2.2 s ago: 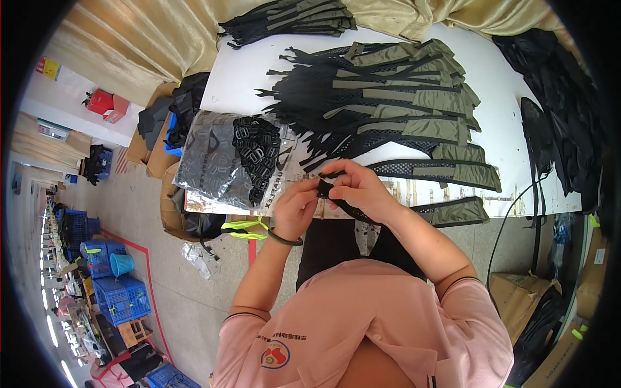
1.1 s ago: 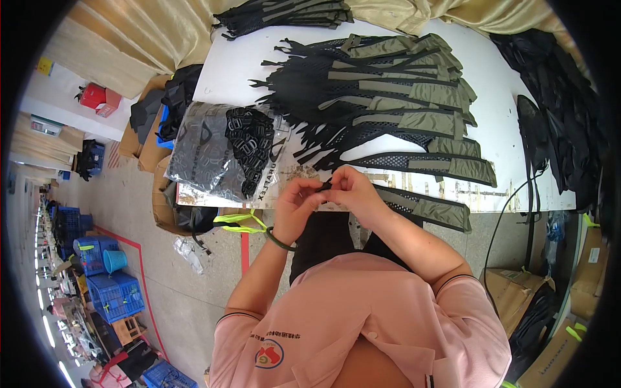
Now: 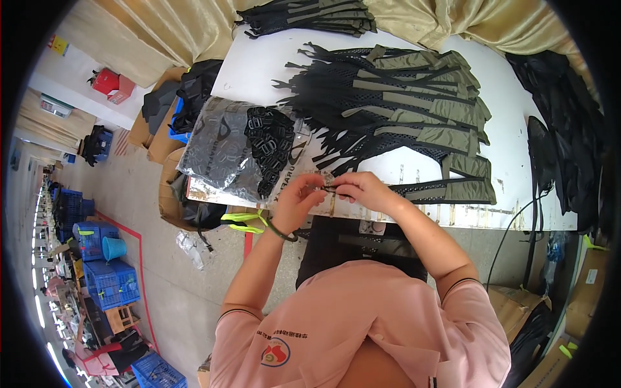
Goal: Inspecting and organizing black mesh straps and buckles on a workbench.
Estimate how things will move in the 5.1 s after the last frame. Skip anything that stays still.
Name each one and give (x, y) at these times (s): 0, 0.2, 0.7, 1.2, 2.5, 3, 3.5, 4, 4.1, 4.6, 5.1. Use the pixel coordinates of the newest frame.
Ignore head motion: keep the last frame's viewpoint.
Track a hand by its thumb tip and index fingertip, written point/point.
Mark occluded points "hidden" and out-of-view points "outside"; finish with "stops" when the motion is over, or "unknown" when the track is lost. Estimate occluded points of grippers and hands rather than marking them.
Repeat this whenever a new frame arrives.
olive and black mesh strap: (419, 192) (418, 193) (424, 191) (431, 197) (457, 204) (436, 207) (439, 211) (409, 234) (392, 244) (382, 243) (382, 243)
olive and black mesh strap: (406, 134) (406, 134) (406, 134) (406, 134) (406, 134) (406, 134) (406, 134) (406, 134) (409, 132) (395, 188) (403, 192)
black plastic buckle: hidden hidden (273, 162) (328, 177) (330, 185) (337, 190) (340, 196) (313, 234) (305, 237) hidden hidden
left hand: (322, 195)/(319, 183) (324, 189)/(324, 185) (281, 167)/(273, 159) (323, 184)/(325, 173) (320, 185)/(321, 184) (329, 189)/(326, 186) (339, 207)/(335, 194) (319, 241)/(313, 234) (309, 238)/(302, 230) (322, 173)/(324, 166) (321, 186)/(317, 185)
right hand: (342, 190)/(338, 186) (337, 197)/(332, 193) (335, 204)/(332, 199) (336, 188)/(335, 191) (337, 199)/(336, 194) (339, 204)/(347, 189) (343, 188)/(342, 190) (366, 142)/(366, 130) (369, 135)/(369, 124) (387, 185)/(391, 185) (333, 198)/(328, 182)

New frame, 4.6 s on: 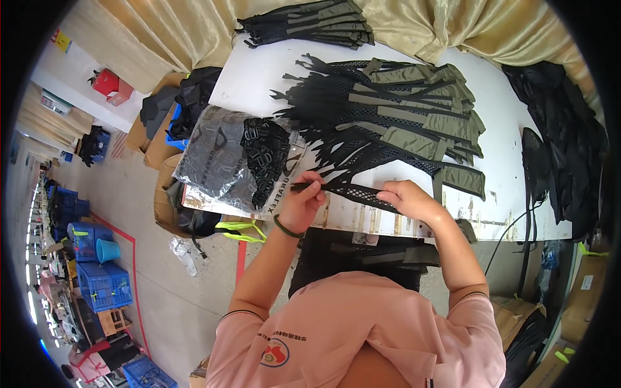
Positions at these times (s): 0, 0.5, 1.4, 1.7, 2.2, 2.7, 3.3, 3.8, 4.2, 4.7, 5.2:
olive and black mesh strap: (388, 201) (396, 204) (404, 205) (404, 207) (407, 208) (407, 209) (402, 209) (402, 206) (404, 210) (405, 210) (410, 214)
black plastic buckle: hidden hidden (294, 181) (303, 196) (318, 201) (321, 202) (328, 202) (331, 204) (336, 209) (334, 214) (332, 221)
left hand: (316, 186)/(318, 179) (315, 199)/(311, 197) (287, 176)/(289, 175) (295, 195)/(299, 193) (308, 196)/(313, 197) (314, 197)/(317, 200) (322, 193)/(323, 195) (336, 208)/(329, 199) (339, 221)/(338, 209) (336, 223)/(338, 218) (333, 235)/(330, 225)
right hand: (380, 198)/(384, 198) (326, 211)/(322, 194) (328, 209)/(321, 201) (326, 210)/(321, 202) (329, 207)/(323, 203) (332, 209)/(330, 205) (336, 208)/(334, 199) (336, 202)/(342, 195) (339, 197)/(338, 199) (341, 211)/(339, 206) (344, 198)/(345, 192)

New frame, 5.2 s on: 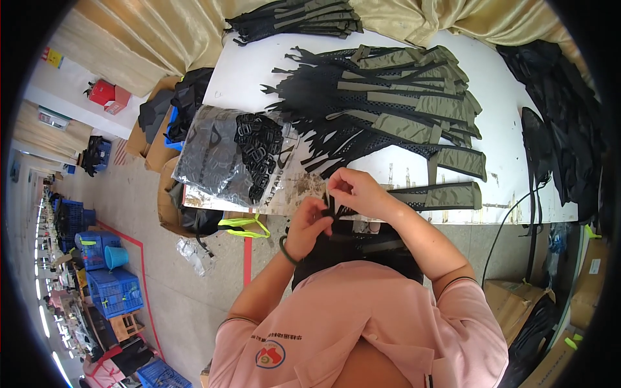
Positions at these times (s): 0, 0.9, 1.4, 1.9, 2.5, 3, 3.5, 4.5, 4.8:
olive and black mesh strap: (406, 199) (381, 229) (381, 229) (381, 229) (381, 229) (381, 229) (381, 229) hidden hidden
olive and black mesh strap: (378, 122) (382, 180) (403, 196) (405, 195) (413, 192) (413, 195) (414, 196) (412, 206) (410, 198)
black plastic buckle: hidden hidden hidden (268, 171) (274, 157) (324, 185) (328, 184) (336, 186) (337, 186)
left hand: (330, 224)/(326, 214) (304, 164)/(308, 160) (318, 188)/(311, 185) (281, 171)/(275, 166) (274, 163)/(274, 153) (321, 188)/(319, 180) (323, 193)/(324, 185) (326, 193)/(329, 189) (329, 179)/(332, 178)
right hand: (338, 186)/(338, 181) (420, 178)/(420, 175) (336, 195)/(328, 177) (327, 194)/(323, 189) (331, 195)/(328, 192) (330, 193)/(329, 198) (336, 188)/(332, 191) (347, 197)/(337, 183) (348, 193)/(343, 190)

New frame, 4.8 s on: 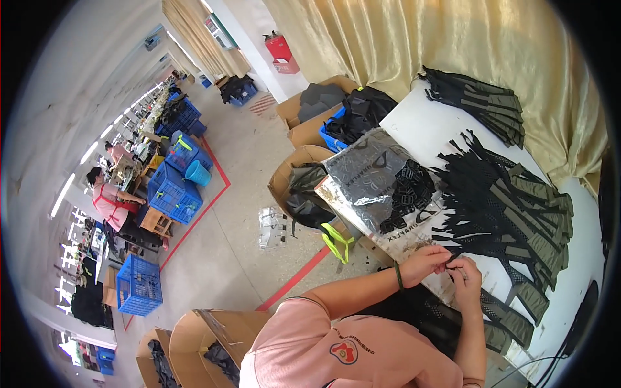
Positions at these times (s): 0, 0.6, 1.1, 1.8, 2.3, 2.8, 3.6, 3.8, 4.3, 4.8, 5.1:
olive and black mesh strap: (488, 304) (488, 301) (488, 300) (489, 301) (490, 302) (449, 321) (446, 310) stops
olive and black mesh strap: (503, 262) (503, 262) (503, 262) (503, 262) (503, 262) (505, 268) (489, 304) (483, 303) stops
black plastic buckle: (449, 263) (454, 266) (461, 267) (460, 272) (454, 288) (386, 273) hidden hidden hidden hidden hidden
black plastic buckle: hidden hidden hidden hidden hidden hidden hidden hidden hidden (396, 221) (411, 228)
left hand: (447, 254)/(449, 255) (455, 265)/(453, 263) (454, 277)/(457, 267) (459, 283)/(461, 270) (447, 301)/(450, 287) (390, 280)/(385, 271) (447, 264)/(463, 260) (433, 268)/(435, 263) (421, 258)/(420, 255) (394, 229)/(401, 218) (409, 234)/(410, 227)
right hand: (453, 273)/(453, 268) (450, 278)/(461, 272) (459, 276)/(470, 274) (466, 273)/(470, 268) (463, 277)/(461, 280) (507, 281)/(514, 275) (503, 314)/(506, 313) (496, 305)/(502, 300) (432, 271)/(435, 260) (426, 267)/(427, 262) (433, 259)/(431, 258)

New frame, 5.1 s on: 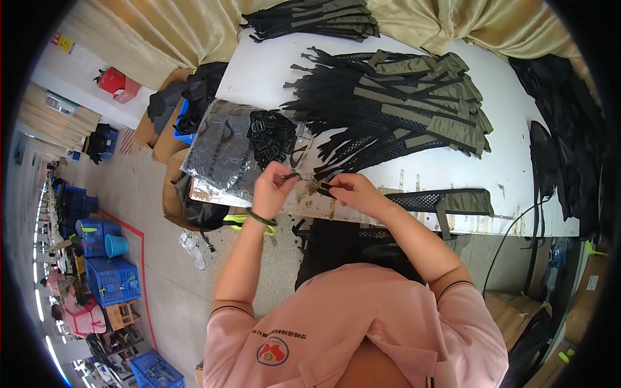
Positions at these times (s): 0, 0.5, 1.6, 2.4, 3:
black plastic buckle: (292, 177) (326, 191) (337, 189) (338, 196) (349, 197)
left hand: (294, 183)/(290, 177) (328, 191)/(323, 184) (333, 200)/(332, 194) (332, 190)/(333, 189) (344, 205)/(341, 197)
right hand: (331, 193)/(330, 193) (334, 206)/(331, 204) (343, 195)/(340, 196) (349, 206)/(346, 203) (348, 205)/(357, 195)

